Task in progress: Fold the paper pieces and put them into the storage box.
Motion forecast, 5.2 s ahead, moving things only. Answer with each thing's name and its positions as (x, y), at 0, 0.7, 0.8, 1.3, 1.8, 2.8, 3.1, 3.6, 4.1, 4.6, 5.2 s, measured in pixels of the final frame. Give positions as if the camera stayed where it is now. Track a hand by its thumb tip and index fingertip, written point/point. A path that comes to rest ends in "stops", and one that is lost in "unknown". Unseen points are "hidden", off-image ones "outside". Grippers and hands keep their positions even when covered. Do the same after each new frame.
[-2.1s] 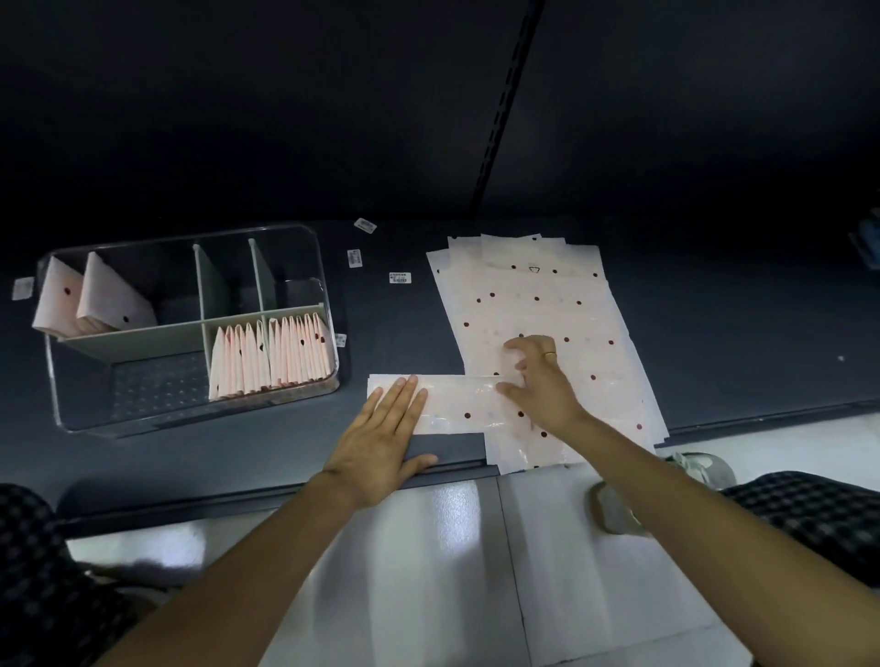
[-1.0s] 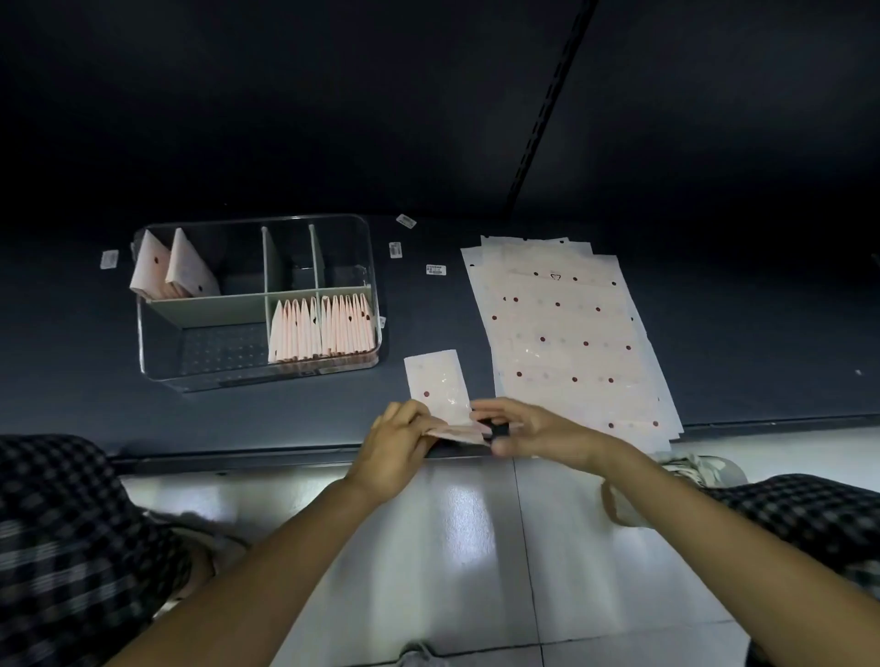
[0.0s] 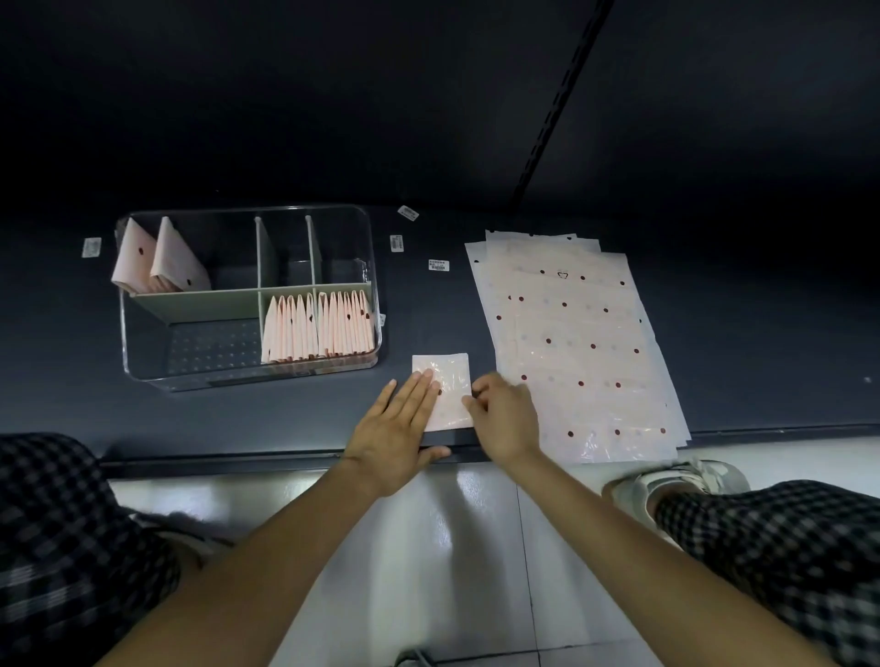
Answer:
pink dotted paper bag: (443, 391) (443, 392) (443, 391) (443, 368) (261, 234) (195, 248) (223, 263) stops
pink dotted paper bag: (576, 342) (576, 342) (576, 342) (576, 342) (576, 342) (576, 342) (576, 342) (568, 347) (547, 385) (508, 382) (502, 382)
left hand: (449, 442)/(433, 377) (437, 424)/(433, 373) (437, 424)/(430, 381) (412, 337)/(407, 343) (162, 240)/(145, 234) (161, 260)/(138, 238) (373, 338)/(373, 327) (426, 434)/(432, 392) (451, 430)/(457, 350) (433, 409)/(424, 386) (469, 467)/(467, 403)
right hand: (471, 393)/(476, 389) (460, 442)/(458, 393) (482, 435)/(471, 420) (422, 344)/(424, 337) (219, 198)/(224, 210) (203, 251)/(203, 250) (494, 329)/(493, 311) (585, 407)/(574, 390) (504, 430)/(545, 441) (494, 341)/(521, 342) (491, 332)/(498, 328)

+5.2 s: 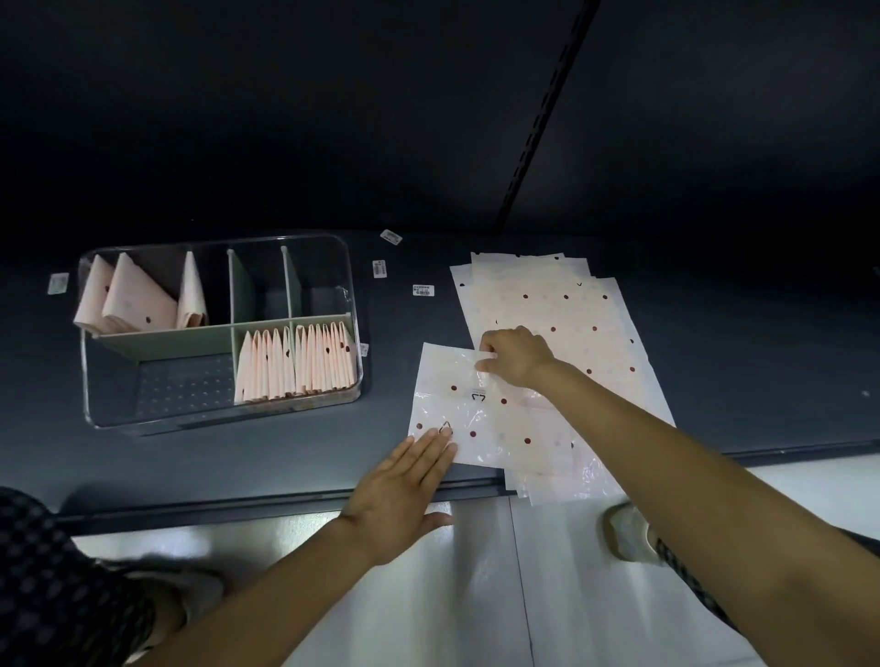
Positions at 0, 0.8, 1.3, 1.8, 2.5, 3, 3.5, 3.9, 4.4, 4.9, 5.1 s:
pink dotted paper bag: (492, 410) (500, 413) (491, 402) (489, 389) (493, 395) (491, 395) (476, 399) (442, 434) (436, 418) stops
left hand: (457, 507)/(454, 437) (458, 472)/(455, 440) (424, 426)/(424, 416) (426, 381)/(410, 347) (486, 442)/(470, 377) (487, 446)/(471, 378) (475, 452)/(470, 393) (413, 482)/(438, 456) (411, 441)/(401, 452) (411, 425)/(392, 413) (444, 439)/(439, 388)
right hand: (479, 360)/(486, 354) (542, 492)/(542, 464) (550, 429)/(549, 427) (550, 399)/(560, 411) (556, 395)/(567, 380) (510, 417)/(534, 364) (553, 465)/(546, 455) (469, 550)/(447, 466) (463, 435)/(463, 443) (457, 423)/(462, 439) (457, 424)/(463, 438)

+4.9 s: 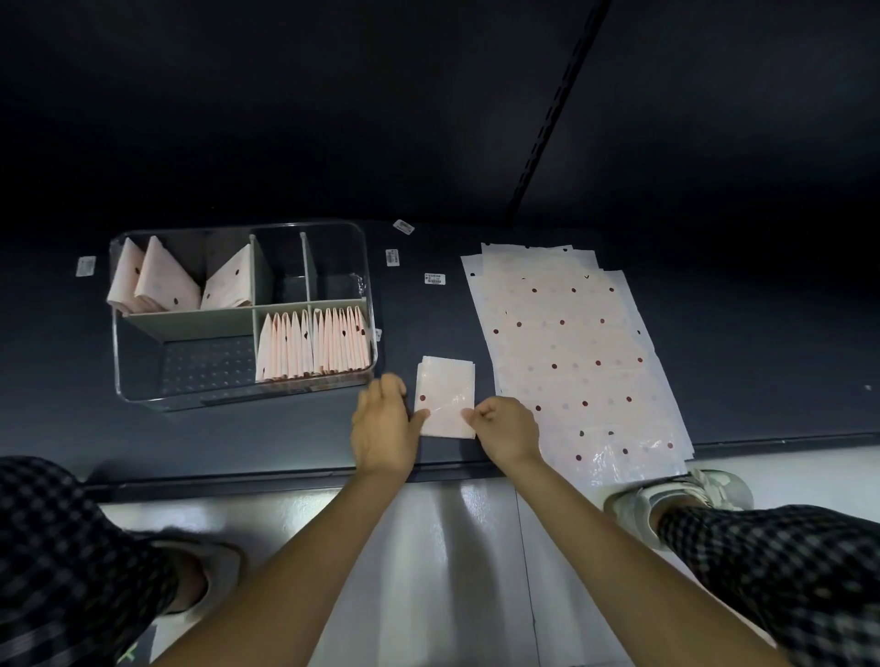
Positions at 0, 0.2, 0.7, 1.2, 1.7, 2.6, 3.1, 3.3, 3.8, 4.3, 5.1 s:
pink dotted paper bag: (230, 282) (230, 282) (230, 282) (230, 282) (230, 282) (241, 271) (242, 271) (241, 270) (178, 251) (154, 251) (119, 245)
pink dotted paper bag: (445, 397) (447, 397) (438, 396) (441, 399) (430, 420) (327, 352) (315, 363) (314, 368) (245, 264) (179, 260) (152, 263)
left hand: (421, 407)/(403, 395) (453, 420)/(450, 372) (441, 424)/(427, 371) (430, 430)/(419, 374) (417, 417)/(418, 412) (243, 301)/(240, 272) (234, 291)/(241, 270) (231, 291)/(245, 280) (189, 274)/(183, 287) (166, 276)/(168, 283) (129, 268)/(141, 260)
right hand: (466, 407)/(470, 422) (466, 408)/(471, 421) (425, 398)/(430, 354) (439, 451)/(445, 413) (452, 418)/(454, 409) (351, 345)/(343, 350) (338, 356)/(328, 361) (337, 361)/(325, 367) (269, 253)/(268, 257) (213, 251)/(208, 243) (170, 267)/(173, 293)

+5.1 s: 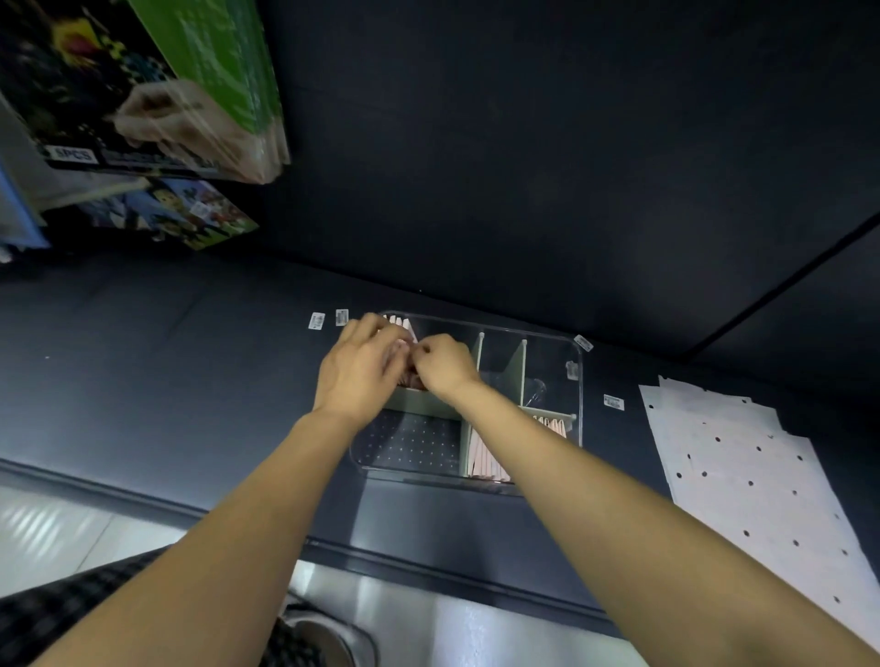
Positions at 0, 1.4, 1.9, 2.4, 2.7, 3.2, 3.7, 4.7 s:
pink dotted paper bag: (399, 326) (410, 352) stops
pink dotted paper bag: (410, 344) (426, 359) stops
pink dotted paper bag: (756, 502) (739, 591) (666, 551) (656, 548) (646, 543) (658, 545) (660, 547) (655, 540)
left hand: (400, 347)/(405, 341) (682, 639)/(702, 556) (625, 518)/(635, 530) (640, 535)/(623, 486) (676, 659)/(651, 579) outside/(628, 581) (644, 630)/(634, 578) (613, 516)/(596, 494)
right hand: (418, 348)/(410, 370) (720, 626)/(699, 622) (836, 567)/(760, 554) (739, 564)/(753, 586) (735, 551)/(740, 569) (656, 629)/(650, 576) (747, 648)/(744, 634) (747, 586)/(787, 608)

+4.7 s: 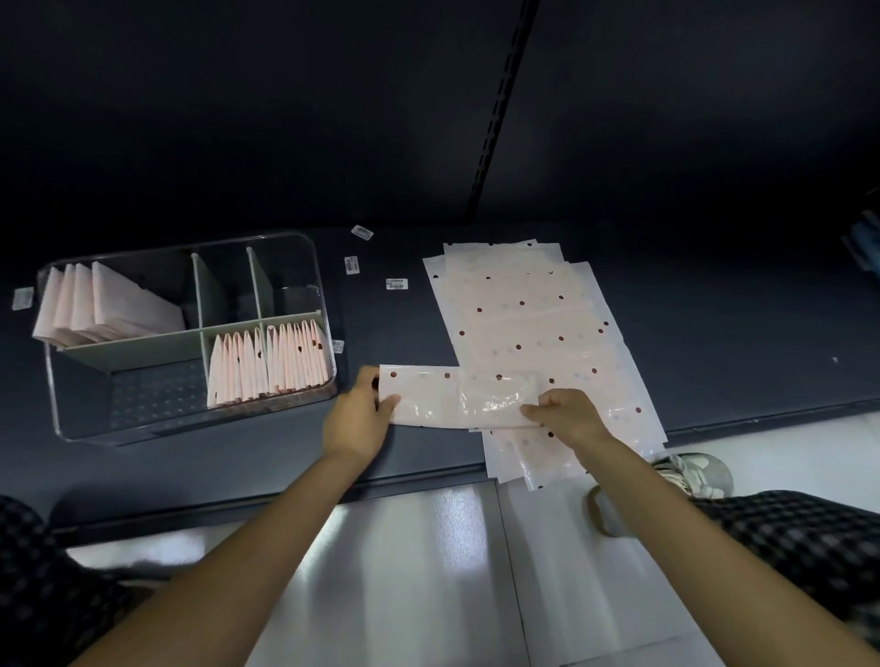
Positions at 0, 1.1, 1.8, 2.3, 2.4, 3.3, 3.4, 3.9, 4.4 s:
pink dotted paper bag: (458, 397) (461, 407) (429, 425) (429, 402) (426, 402) (422, 402) (421, 404) (422, 399) (374, 352)
left hand: (393, 393)/(379, 378) (451, 463)/(453, 403) (410, 485)/(427, 457) (406, 432)/(400, 419) (402, 424)/(392, 412) (415, 421)/(402, 370) (415, 422)/(400, 370) (422, 426)/(401, 370) (344, 353)/(330, 366)
right hand: (523, 409)/(546, 415) (489, 444)/(499, 386) (457, 534)/(438, 450) (444, 423)/(459, 433) (446, 415)/(459, 428) (405, 421)/(406, 372) (417, 422)/(425, 371) (454, 434)/(450, 435) (384, 322)/(384, 326)

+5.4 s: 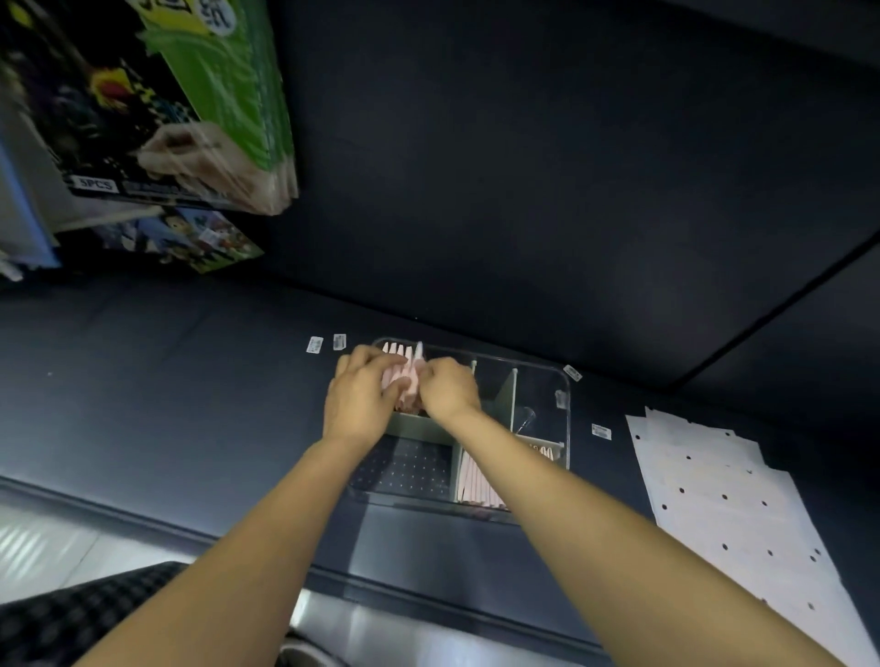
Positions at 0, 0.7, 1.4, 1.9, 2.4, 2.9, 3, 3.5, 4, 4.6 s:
pink dotted paper bag: (743, 529) (743, 529) (735, 569) (682, 609) (644, 592) (635, 585) (641, 585) (643, 585) (637, 576) (616, 565)
left hand: (404, 376)/(403, 357) (591, 509)/(589, 484) (645, 661)/(649, 595) (656, 601)/(649, 619) (628, 559)/(614, 510) outside/(623, 620) outside/(625, 619) outside/(634, 597) (649, 615)/(613, 602) (589, 548)/(588, 541)
right hand: (424, 363)/(417, 386) (729, 555)/(721, 535) outside/(728, 646) (758, 620)/(706, 628) (730, 605)/(738, 626) (735, 600)/(737, 605) (728, 611)/(735, 583) outside/(727, 644) (732, 662)/(719, 627) (694, 561)/(713, 586)

